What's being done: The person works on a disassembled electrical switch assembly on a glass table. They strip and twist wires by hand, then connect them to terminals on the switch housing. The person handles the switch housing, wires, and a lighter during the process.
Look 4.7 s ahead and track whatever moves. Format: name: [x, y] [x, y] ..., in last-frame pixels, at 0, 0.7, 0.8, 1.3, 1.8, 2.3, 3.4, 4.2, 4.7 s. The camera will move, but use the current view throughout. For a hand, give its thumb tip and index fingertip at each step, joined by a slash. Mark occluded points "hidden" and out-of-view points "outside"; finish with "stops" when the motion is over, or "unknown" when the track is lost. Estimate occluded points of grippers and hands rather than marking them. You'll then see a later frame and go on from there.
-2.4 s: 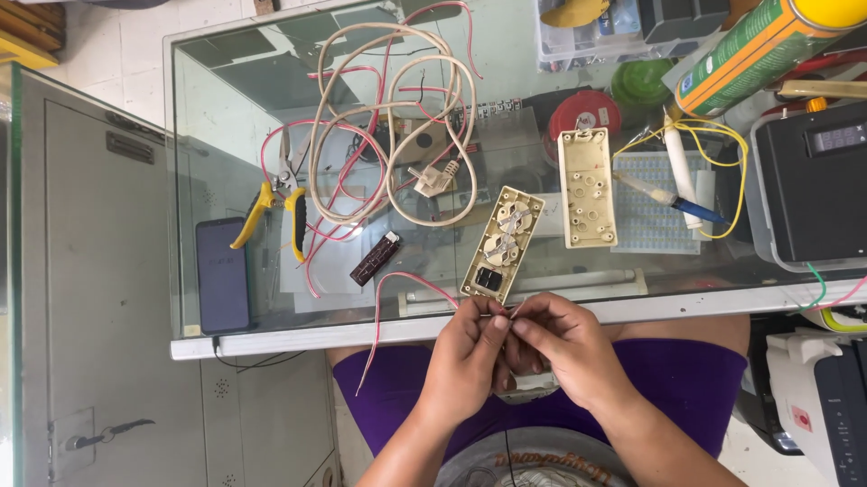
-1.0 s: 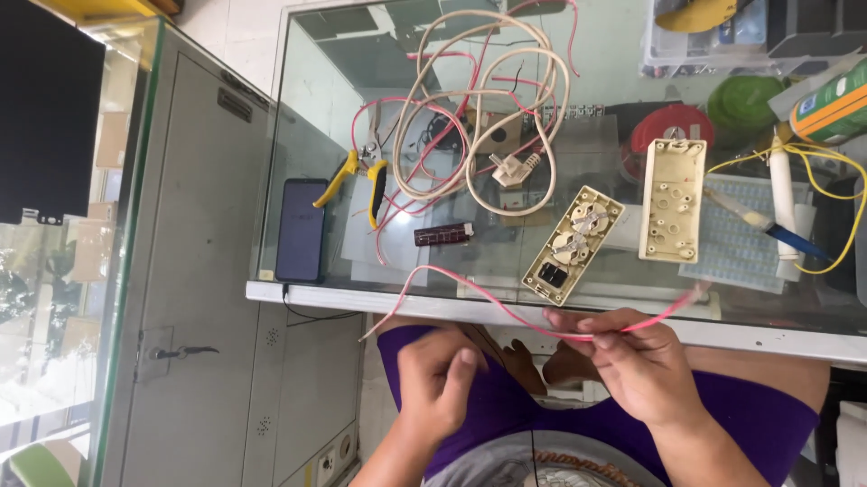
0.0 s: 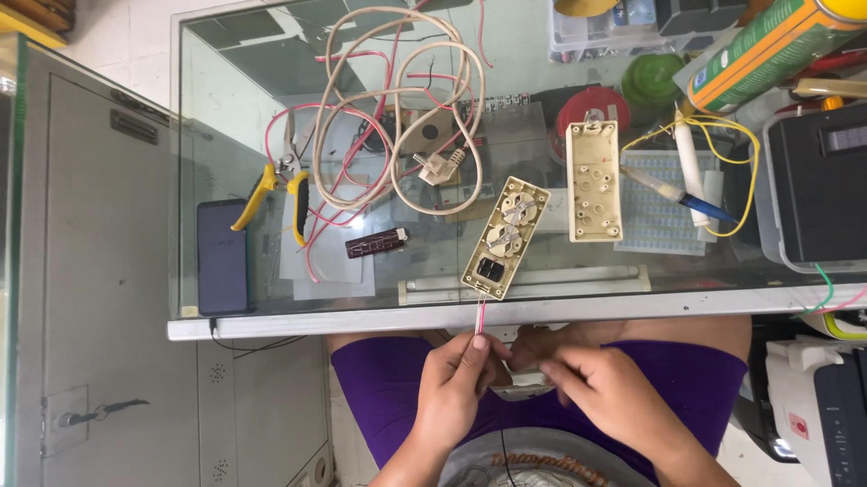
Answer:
cream socket housing with black switch: [505, 238] [505, 238] [505, 238] [505, 238] [505, 238] [495, 241] [490, 248] [498, 245] [498, 245]
short red wire: [481, 322] [492, 322] [491, 316] [491, 287] [479, 282] [468, 291] [441, 279] [510, 337] [509, 345]
left hand: [482, 338]/[508, 362] [482, 322]/[484, 329] [474, 310]/[479, 317] [475, 298]/[474, 284] [456, 285]/[462, 274] [450, 284]/[455, 289] [448, 261]/[441, 264] [498, 315]/[497, 302] [503, 309]/[506, 310]
right hand: [542, 368]/[557, 393] [507, 317]/[502, 313] [509, 312]/[508, 312] [517, 278]/[518, 276] [521, 251]/[510, 243] [523, 257]/[488, 197] [519, 230]/[527, 229] [540, 300]/[522, 288] [545, 300]/[527, 299]

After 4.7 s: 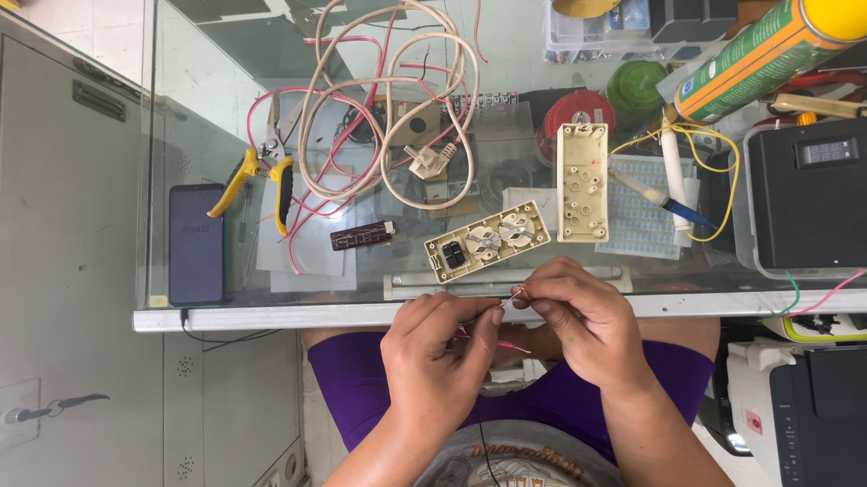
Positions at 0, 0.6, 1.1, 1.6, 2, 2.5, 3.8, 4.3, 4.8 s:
short red wire: [499, 344] [497, 340] [497, 340] [489, 347] hidden hidden hidden [499, 318] [475, 330]
copper contact strip: [519, 294] [511, 295] [513, 298] [508, 314] [502, 317] [495, 321] hidden [503, 315] [507, 296]
left hand: [494, 308]/[496, 308] [490, 306]/[490, 310] [492, 307]/[492, 307] [496, 315]/[503, 302] [495, 326]/[495, 322] [486, 326]/[481, 320] [492, 315]/[485, 316] [491, 308]/[488, 310] [501, 315]/[495, 317]
right hand: [535, 300]/[517, 298] [523, 313]/[511, 293] [525, 316]/[512, 295] [514, 320]/[507, 312] [516, 330]/[502, 334] [515, 326]/[501, 326] [511, 325]/[509, 321] [514, 320]/[500, 316] [513, 294]/[507, 294]

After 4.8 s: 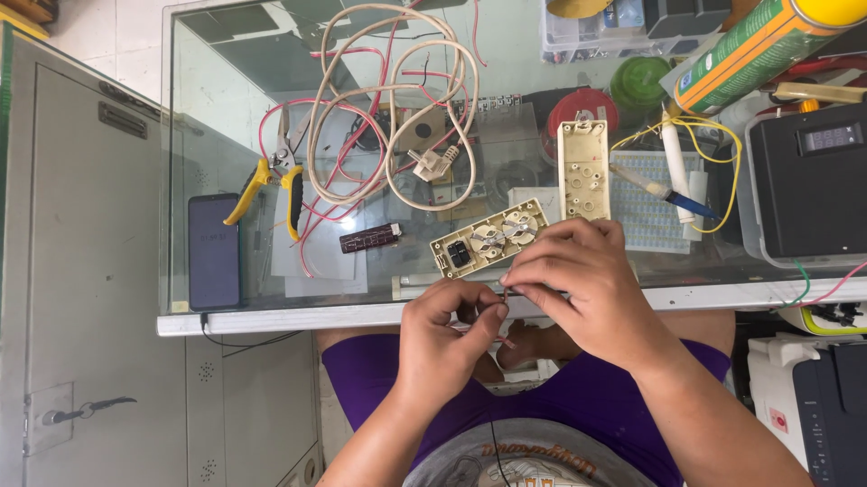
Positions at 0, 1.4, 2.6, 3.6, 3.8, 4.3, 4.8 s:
short red wire: [477, 325] [465, 338] [490, 398] [501, 378] [498, 372] [464, 341] [474, 344]
copper contact strip: [507, 291] [525, 315] [527, 323] [542, 337] [529, 323] stops
left hand: [502, 310]/[497, 312] [483, 308]/[481, 309] [497, 345]/[497, 348] [489, 334]/[484, 334] [497, 334]/[491, 328] [489, 334]/[487, 333] [492, 346]/[491, 344]
right hand: [513, 288]/[507, 288] [556, 327]/[558, 326] [560, 309]/[552, 309] [580, 342]/[531, 340] [554, 329]/[538, 339] [556, 324]/[541, 331] [557, 333]/[544, 322]

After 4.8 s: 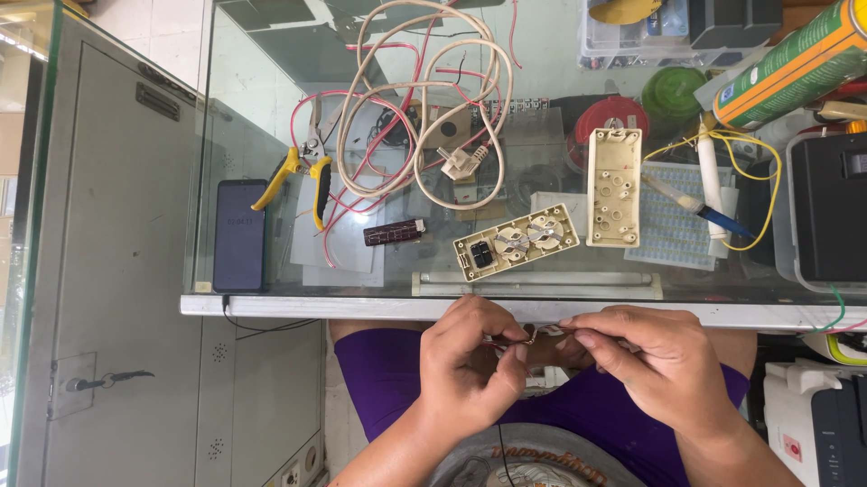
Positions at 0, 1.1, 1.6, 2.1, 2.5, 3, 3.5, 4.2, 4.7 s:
short red wire: [500, 344] [540, 351] [535, 344] [522, 326] [528, 328] [527, 336] [522, 331] [516, 324] [512, 322]
copper contact strip: [551, 329] [579, 330] [547, 352] [564, 352] [544, 357] [538, 332] [567, 328] [545, 337] [558, 303]
left hand: [518, 347]/[517, 345] [519, 339]/[523, 339] [517, 334]/[518, 335] [500, 326]/[502, 328] [512, 338]/[508, 337] [512, 348]/[517, 350] [533, 364]/[542, 360] [518, 323]/[519, 326] [522, 324]/[518, 313]
right hand: [581, 340]/[569, 328] [588, 343]/[575, 318] [589, 392]/[557, 361] [581, 389]/[545, 338] [567, 358]/[535, 380] [547, 326]/[539, 309] [557, 327]/[618, 258] [570, 379]/[549, 360] [572, 316]/[581, 292]

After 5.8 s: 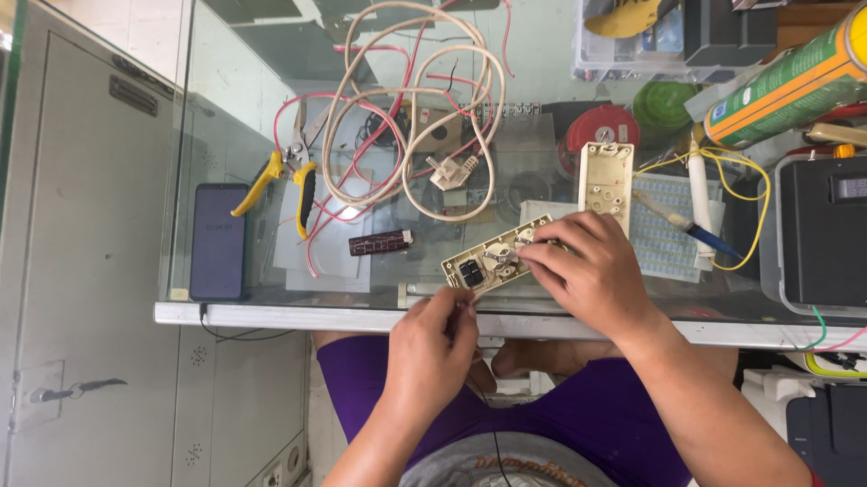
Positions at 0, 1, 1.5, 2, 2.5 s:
short red wire: [469, 303] [470, 279] [467, 241] [488, 261] [494, 259]
copper contact strip: [504, 277] [518, 292] [510, 245] hidden hidden
left hand: [470, 314]/[475, 297] [482, 308]/[477, 304] [469, 272]/[477, 261] [485, 263]/[488, 255] [484, 257]/[489, 250]
right hand: [531, 249]/[524, 256] [553, 291]/[545, 290] [536, 239]/[530, 241] stops

